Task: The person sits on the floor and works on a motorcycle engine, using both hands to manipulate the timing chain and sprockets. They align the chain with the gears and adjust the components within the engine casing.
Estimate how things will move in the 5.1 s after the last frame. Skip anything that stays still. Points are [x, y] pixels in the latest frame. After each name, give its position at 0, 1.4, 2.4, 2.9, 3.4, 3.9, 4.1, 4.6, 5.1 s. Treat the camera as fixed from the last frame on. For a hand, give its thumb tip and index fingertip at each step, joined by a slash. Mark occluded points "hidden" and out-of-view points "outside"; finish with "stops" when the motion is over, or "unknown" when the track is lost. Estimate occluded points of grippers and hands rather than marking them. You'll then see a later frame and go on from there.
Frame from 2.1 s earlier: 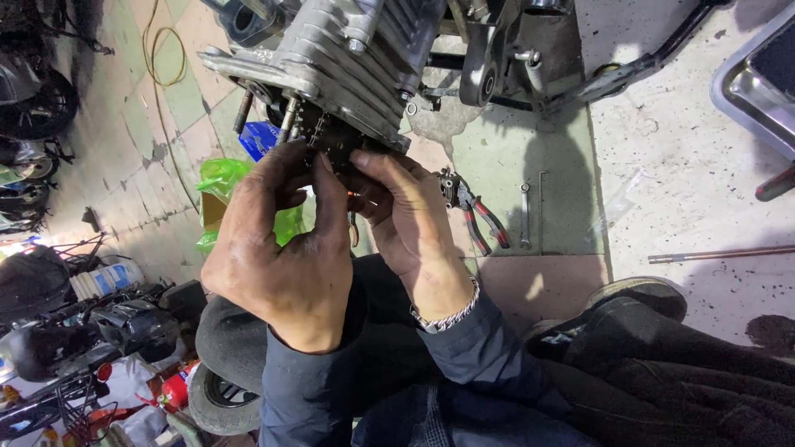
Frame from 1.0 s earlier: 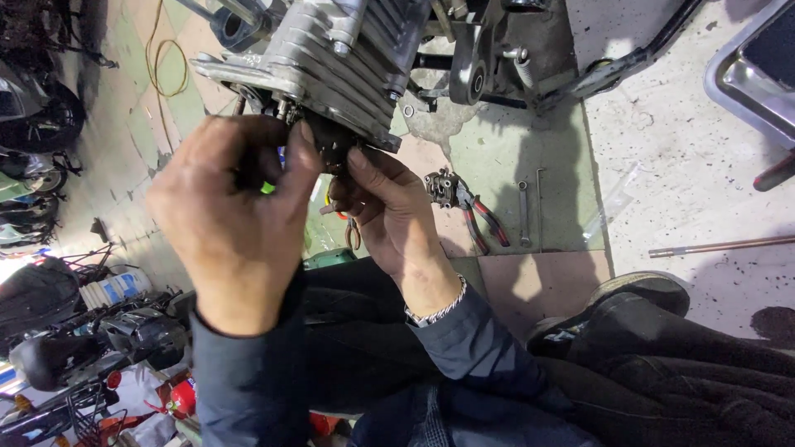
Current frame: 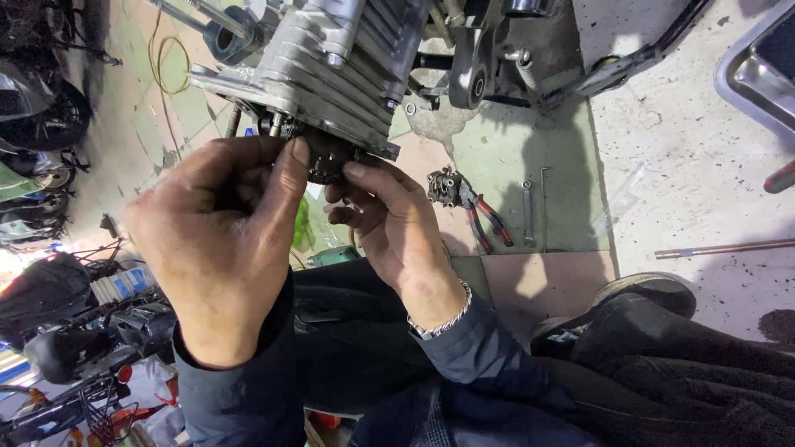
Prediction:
metal timing chain: [328, 179] [352, 167] [342, 166] [350, 167] [356, 163] [342, 159] [349, 163] [351, 167] [335, 160]
left hand: [301, 141]/[287, 151] [283, 157]/[265, 143] [301, 164]/[277, 152] [291, 154]/[265, 140] [290, 162]/[269, 164] [295, 158]/[273, 155] [295, 157]/[275, 152] [293, 162]/[275, 154] [304, 171]/[284, 159]
right hand: [351, 170]/[339, 169] [356, 190]/[346, 192] [341, 195]/[333, 187] [347, 197]/[338, 195] [366, 193]/[353, 192] [337, 193]/[332, 186] [343, 190]/[344, 180] [348, 188]/[343, 176] [335, 196]/[314, 177]

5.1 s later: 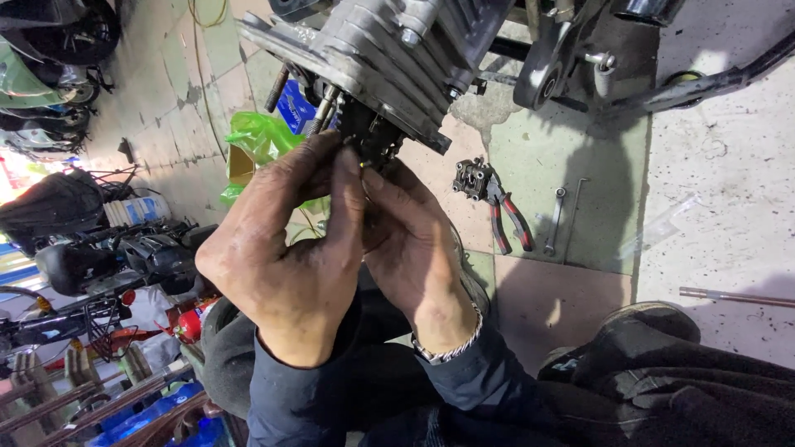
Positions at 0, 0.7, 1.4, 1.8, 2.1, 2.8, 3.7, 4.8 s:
camshaft with dark toothed sprocket: [363, 128] [370, 134] [371, 130] [369, 138] [371, 128] [350, 124] [310, 138] [322, 139]
metal timing chain: [380, 142] [378, 154] [384, 146] [381, 160] [389, 156] [412, 151] [401, 142] [386, 143]
left hand: [352, 155]/[333, 139] [351, 122]/[322, 122] [355, 120]/[328, 117] [359, 152]/[334, 140] [278, 149]/[271, 139] [342, 134]/[299, 91] [295, 136]/[308, 119] [289, 134]/[305, 116]
right hand: [373, 181]/[354, 156] [404, 155]/[385, 168] [391, 163]/[381, 148] [394, 159]/[385, 148] [400, 171]/[392, 170] [405, 169]/[405, 172] [392, 178]/[416, 133] [380, 193]/[394, 163]

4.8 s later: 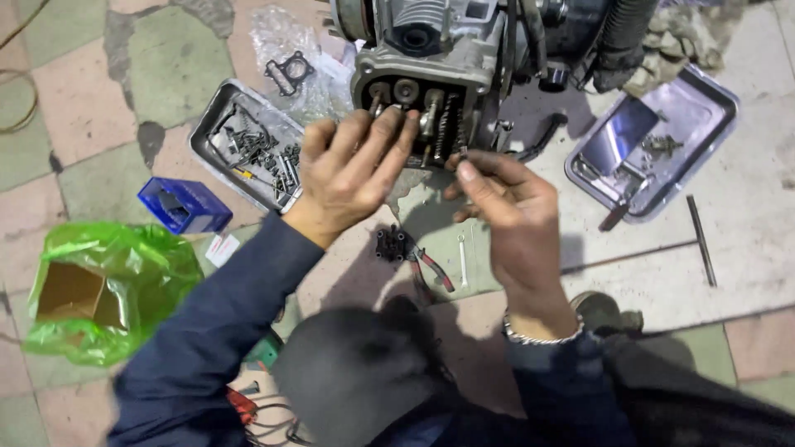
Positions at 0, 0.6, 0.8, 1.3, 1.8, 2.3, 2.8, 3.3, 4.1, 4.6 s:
camshaft with dark toothed sprocket: [432, 124] [444, 122] [438, 123] [431, 126] [435, 121] [420, 128] [406, 136] [403, 141] [397, 143] [423, 132]
metal timing chain: [462, 134] [462, 149] [465, 148] [467, 143] [465, 140] [464, 139] [470, 122] [449, 117] stops
left hand: [398, 124]/[411, 110] [420, 112]/[424, 109] [417, 110]/[418, 116] [415, 108]/[399, 126] [418, 121]/[412, 109] [404, 123]/[399, 108] [394, 132]/[386, 114] [396, 147]/[379, 119] [390, 156]/[376, 126] [418, 137]/[403, 116]
right hand: [460, 173]/[458, 155] [474, 221]/[467, 161] [482, 221]/[469, 161] [477, 217]/[472, 154] [470, 217]/[469, 153] [467, 219]/[468, 152] [471, 204]/[471, 140] [446, 200]/[462, 128] [465, 201]/[469, 126] [457, 201]/[465, 127]

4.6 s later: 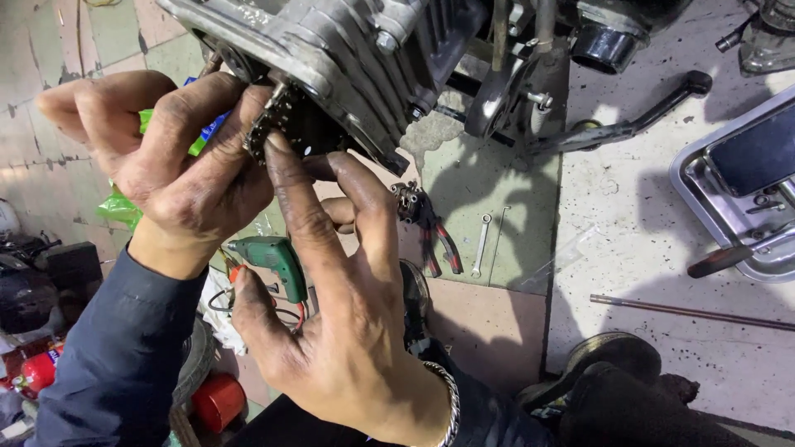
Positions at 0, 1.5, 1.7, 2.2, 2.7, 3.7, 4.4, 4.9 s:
camshaft with dark toothed sprocket: [298, 122] [306, 117] [308, 117] [305, 120] [297, 126] [288, 122] [279, 134] [278, 144]
metal timing chain: [266, 122] [276, 141] [252, 142] [258, 136] [277, 133] [280, 134] [280, 135] [280, 147]
left hand: [273, 134]/[268, 92] [266, 116]/[280, 99] [248, 129]/[280, 92] [254, 123]/[272, 95] [263, 124]/[263, 88] [251, 100]/[269, 79] [274, 138]/[242, 100] [252, 137]/[244, 124]
right hand: [243, 272]/[284, 153] [202, 327]/[318, 141] [187, 305]/[299, 136] [200, 310]/[301, 136] [286, 238]/[314, 159] [334, 154]/[330, 177] [345, 151]/[328, 163] [329, 161]/[312, 170]

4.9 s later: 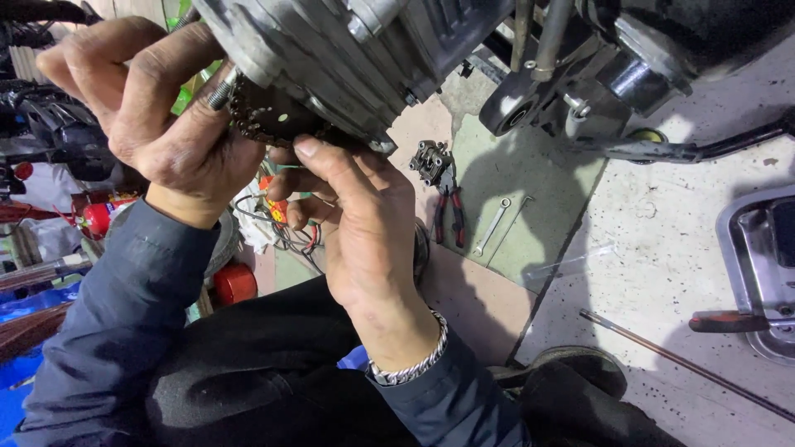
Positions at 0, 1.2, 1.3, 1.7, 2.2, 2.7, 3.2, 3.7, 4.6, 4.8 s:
camshaft with dark toothed sprocket: [270, 108] [280, 114] [279, 114] [283, 115] [291, 108] [282, 93] [298, 87] [318, 100] [222, 87] [235, 90]
metal timing chain: [250, 127] [260, 137] [261, 137] [263, 137] [283, 129] [327, 98] [308, 97] [313, 114] [346, 134] [340, 136]
left hand: [236, 102]/[243, 76] [231, 101]/[255, 60] [241, 106]/[254, 59] [229, 102]/[254, 59] [245, 115]/[257, 76] [259, 85]/[256, 63] [273, 62]/[273, 70] [281, 85]/[289, 63] [184, 63]/[211, 68] [196, 63]/[224, 62]
right hand: [305, 145]/[292, 146] [322, 144]/[308, 152] [319, 141]/[305, 146] [325, 143]/[308, 152] [342, 148]/[317, 151] [365, 142]/[357, 127] [336, 187]/[325, 184] [331, 157]/[337, 158] [346, 145]/[338, 165] [340, 139]/[334, 167]

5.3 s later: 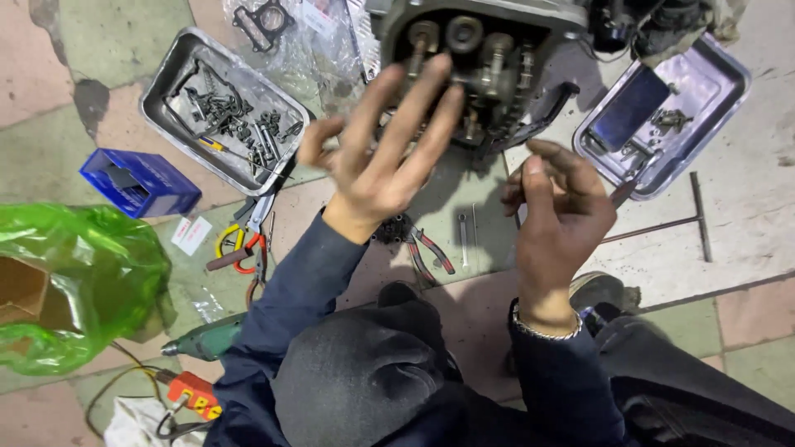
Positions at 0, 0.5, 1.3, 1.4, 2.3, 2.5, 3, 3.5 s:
camshaft with dark toothed sprocket: [484, 82] [454, 81] [468, 76] [465, 73] [479, 69] [486, 67] [479, 69] [491, 75]
metal timing chain: [520, 89] [507, 83] [484, 72] [482, 68] [522, 71] [536, 75] [531, 84] [542, 91]
left hand: [429, 98]/[458, 87] [497, 135]/[478, 133] [493, 127]/[476, 113] [494, 120]/[477, 114] [449, 87]/[414, 39] [452, 81]/[423, 43] [437, 65]/[403, 36] [446, 74]/[410, 48]
right hand: [536, 156]/[530, 146] [561, 65]/[572, 79] [535, 35]/[539, 56] unknown

